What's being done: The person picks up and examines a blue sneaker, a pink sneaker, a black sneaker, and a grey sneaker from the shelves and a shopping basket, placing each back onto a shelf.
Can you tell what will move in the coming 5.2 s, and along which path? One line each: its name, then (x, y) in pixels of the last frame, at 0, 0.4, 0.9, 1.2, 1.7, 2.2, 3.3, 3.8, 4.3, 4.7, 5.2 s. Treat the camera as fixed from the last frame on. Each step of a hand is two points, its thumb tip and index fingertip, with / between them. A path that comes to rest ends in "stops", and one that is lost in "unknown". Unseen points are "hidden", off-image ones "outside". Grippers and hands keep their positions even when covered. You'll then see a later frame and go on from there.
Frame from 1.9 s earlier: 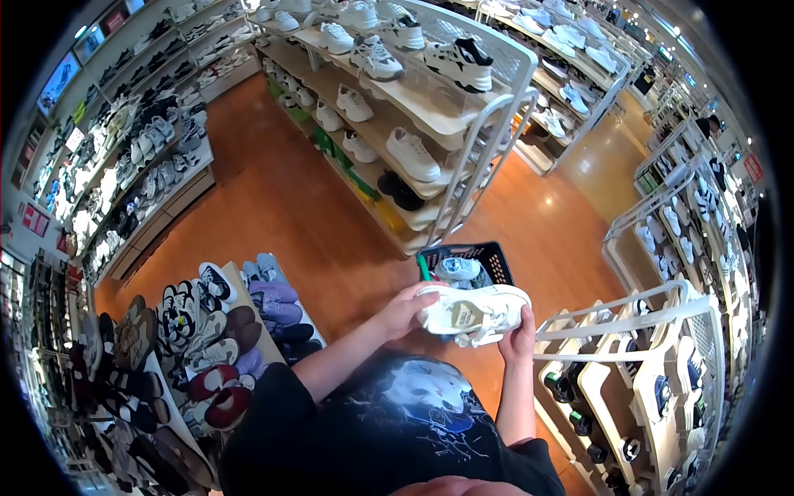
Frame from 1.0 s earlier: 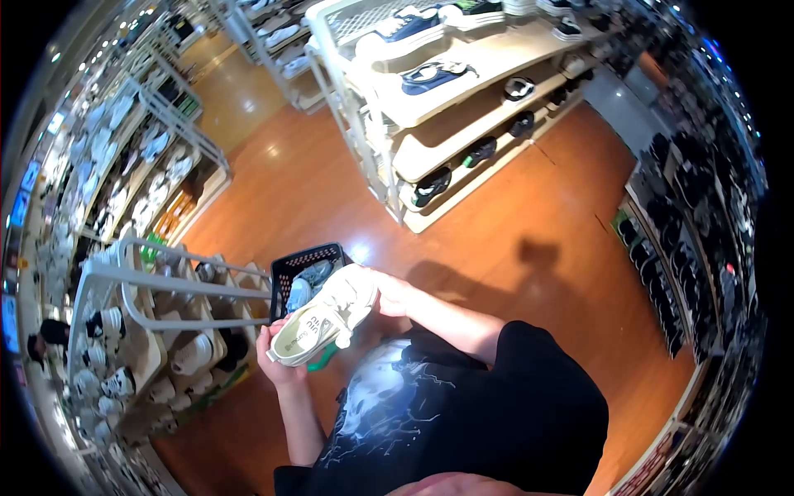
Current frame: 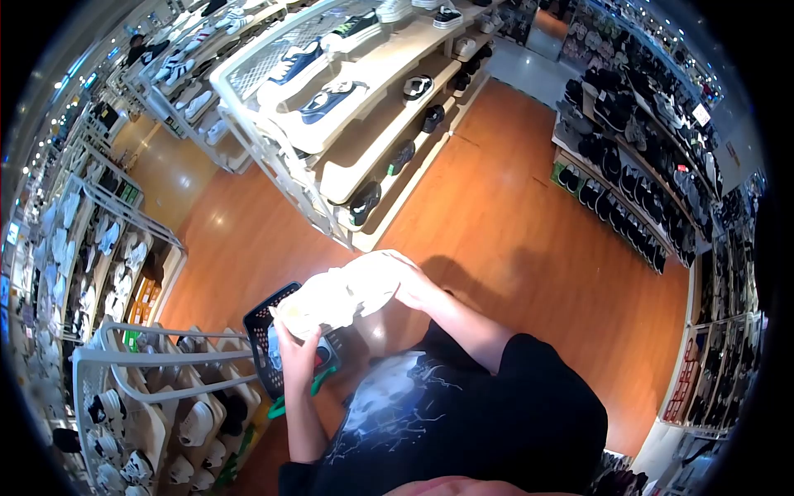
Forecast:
white canvas sneaker: (337, 295) (444, 213) (500, 160) (499, 119) (465, 61) (438, 40) (420, 32) stops
left hand: (313, 324)/(296, 307) (413, 219)/(397, 211) (477, 159)/(462, 141) (486, 119)/(474, 102) (448, 69)/(434, 60) (423, 46)/(419, 52) (417, 42)/(408, 41) (417, 40)/(409, 37) (476, 200)/(475, 210) (536, 299)/(539, 296) (479, 306)/(479, 306)
right hand: (385, 254)/(372, 253) (487, 195)/(472, 203) (532, 163)/(528, 155) (529, 125)/(521, 124) (494, 60)/(491, 59) (463, 32)/(456, 32) (436, 31)/(434, 22) (437, 33)/(434, 27) (452, 100)/(450, 102) (456, 157)/(460, 157) (412, 206)/(415, 205)

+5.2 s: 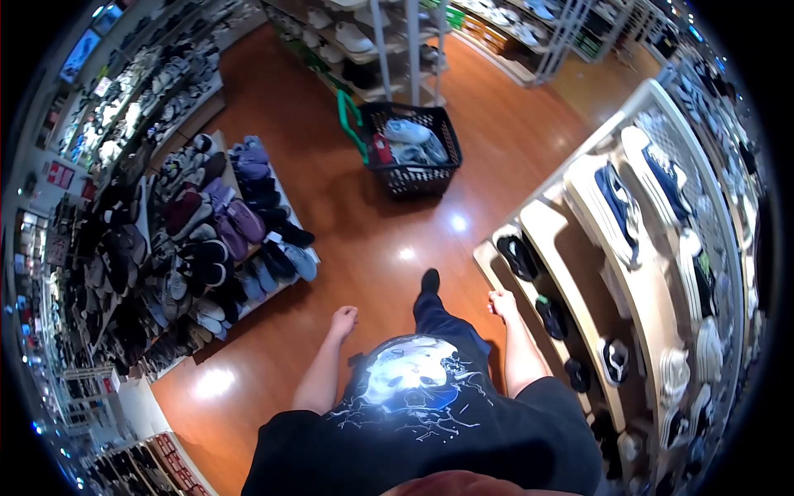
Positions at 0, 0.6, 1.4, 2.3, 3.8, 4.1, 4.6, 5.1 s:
white and light blue sneaker: (406, 130) (406, 130) (406, 130) (406, 130) (390, 119) (406, 118) (409, 155) (414, 187)
left hand: (354, 309)/(356, 310) (324, 242)/(328, 245) (301, 165)/(304, 169) (371, 97)/(371, 99) (376, 84)/(374, 84) (388, 67)/(400, 65) (395, 87)/(405, 110) (393, 122)/(407, 138)
right hand: (489, 292)/(489, 297) (463, 214)/(464, 219) (415, 167)/(413, 181) (403, 144)/(402, 150) (420, 115)/(418, 117) (424, 110)/(426, 111) (420, 166)/(430, 165) (426, 216)/(442, 213)

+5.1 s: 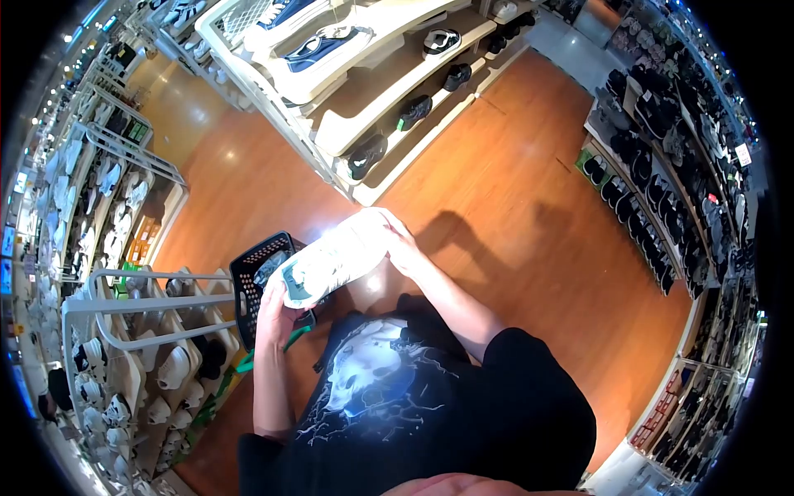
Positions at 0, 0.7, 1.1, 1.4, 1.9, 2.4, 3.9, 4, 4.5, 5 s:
white and light blue sneaker: (335, 258) (357, 258) (334, 266) (328, 270) (366, 249) (417, 224) (414, 82) (413, 83) (395, 81) (393, 84)
left hand: (280, 279)/(293, 263) (297, 277)/(310, 264) (260, 291)/(286, 276) (255, 291)/(283, 282) (299, 258)/(312, 243) (385, 229)/(379, 202) (398, 97)/(397, 101) (399, 95)/(399, 100) (380, 93)/(376, 98) (371, 93)/(366, 100)
right hand: (375, 225)/(365, 212) (404, 226)/(394, 215) (382, 232)/(370, 222) (378, 234)/(367, 235) (418, 239)/(413, 215) (469, 228)/(474, 202) (443, 59)/(442, 60) (434, 59)/(435, 63) (415, 62)/(417, 63) (409, 63)/(409, 58)

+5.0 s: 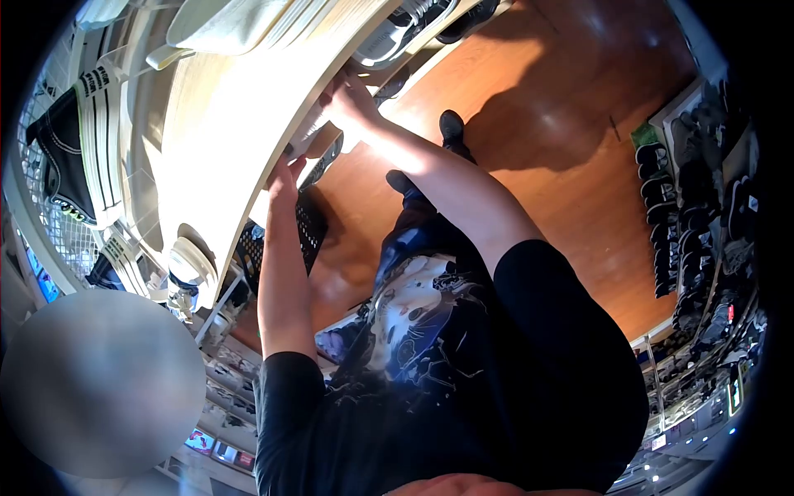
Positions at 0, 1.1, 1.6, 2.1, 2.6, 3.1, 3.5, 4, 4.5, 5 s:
white and light blue sneaker: (310, 126) (298, 149) stops
black sneaker with red laces and white stripes: hidden (284, 267) (284, 267) (284, 267) (284, 267) (284, 267) (283, 264) (266, 271) (243, 310) (249, 344)
left hand: (282, 148)/(284, 143) (383, 323)/(387, 320) (374, 326)/(377, 326) (343, 337)/(344, 340) (271, 310)/(271, 315) (270, 288)/(272, 286) (281, 269)/(281, 267) (269, 276)/(268, 278) (241, 324)/(241, 322) (235, 353)/(237, 345)
right hand: (324, 96)/(326, 78) (457, 199)/(463, 200) (324, 286)/(327, 279) (306, 255)/(311, 250) (262, 303)/(270, 299) (271, 301)/(275, 300) (276, 293)/(280, 292) (275, 289)/(277, 286) (249, 303)/(248, 291) (246, 330)/(250, 328)

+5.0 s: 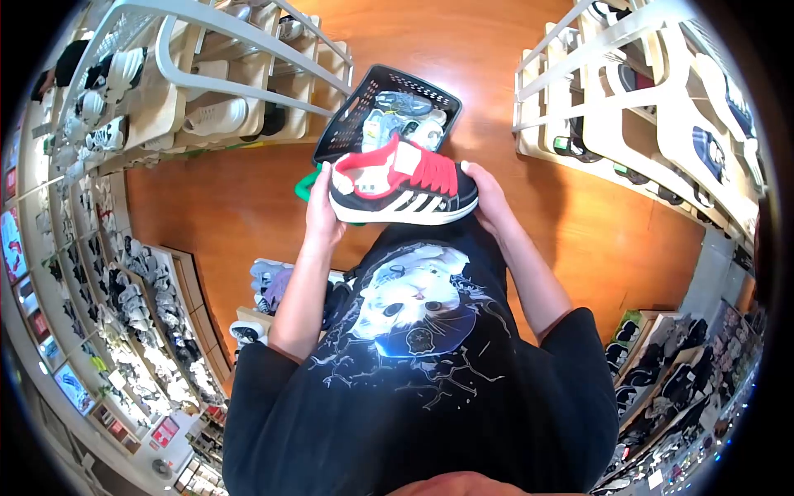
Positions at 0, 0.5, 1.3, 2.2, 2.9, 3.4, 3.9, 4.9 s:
black sneaker with red laces and white stripes: (402, 185) (409, 230) (565, 282) (628, 284) (632, 211) (626, 152) (626, 147) (627, 139)
left hand: (322, 167)/(348, 160) (336, 199)/(357, 191) (518, 272)/(526, 262) (610, 279)/(610, 244) (593, 193)/(586, 183) (600, 143)/(597, 126) (604, 127)/(594, 126) (406, 303)/(413, 308)
right hand: (465, 167)/(452, 169) (479, 237)/(466, 228) (610, 276)/(602, 260) (638, 296)/(646, 273) (656, 234)/(655, 223) (645, 160)/(646, 162) (633, 150)/(635, 144) (565, 188)/(565, 195)

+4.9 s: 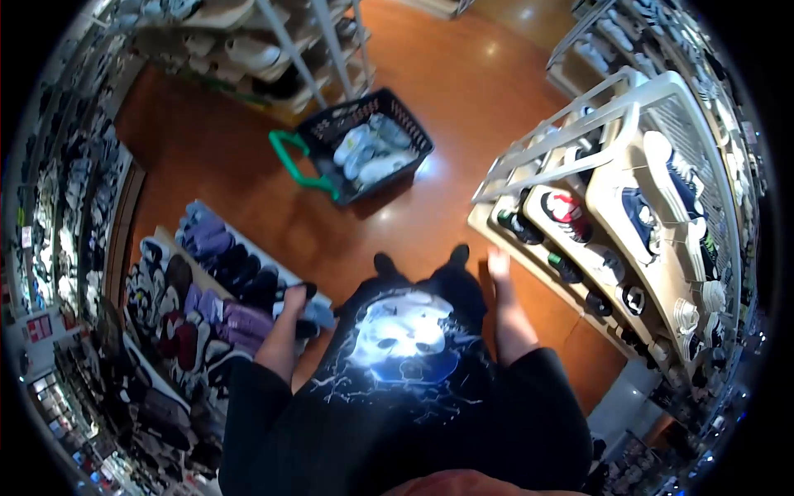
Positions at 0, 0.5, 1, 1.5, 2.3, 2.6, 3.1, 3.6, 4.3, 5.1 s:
grey knit sneaker with blue sole: (390, 131) (390, 131) (390, 131) (390, 138) (373, 106) (346, 114) (349, 140) (462, 249) (552, 387) (612, 371)
left hand: (304, 286)/(308, 294) (346, 214)/(343, 222) (362, 151)/(363, 150) (369, 133)/(370, 137) (352, 99)/(343, 99) (319, 99)/(313, 95) (303, 121)/(309, 92) (445, 245)/(463, 213) (567, 383)/(583, 363) (627, 354)/(628, 345)
right hand: (493, 248)/(491, 255) (407, 188)/(406, 192) (398, 154)/(401, 160) (407, 155)/(406, 156) (388, 124)/(388, 126) (358, 132)/(364, 126) (356, 184)/(369, 172) (464, 312)/(476, 299) (543, 422)/(542, 414) (607, 413)/(600, 392)

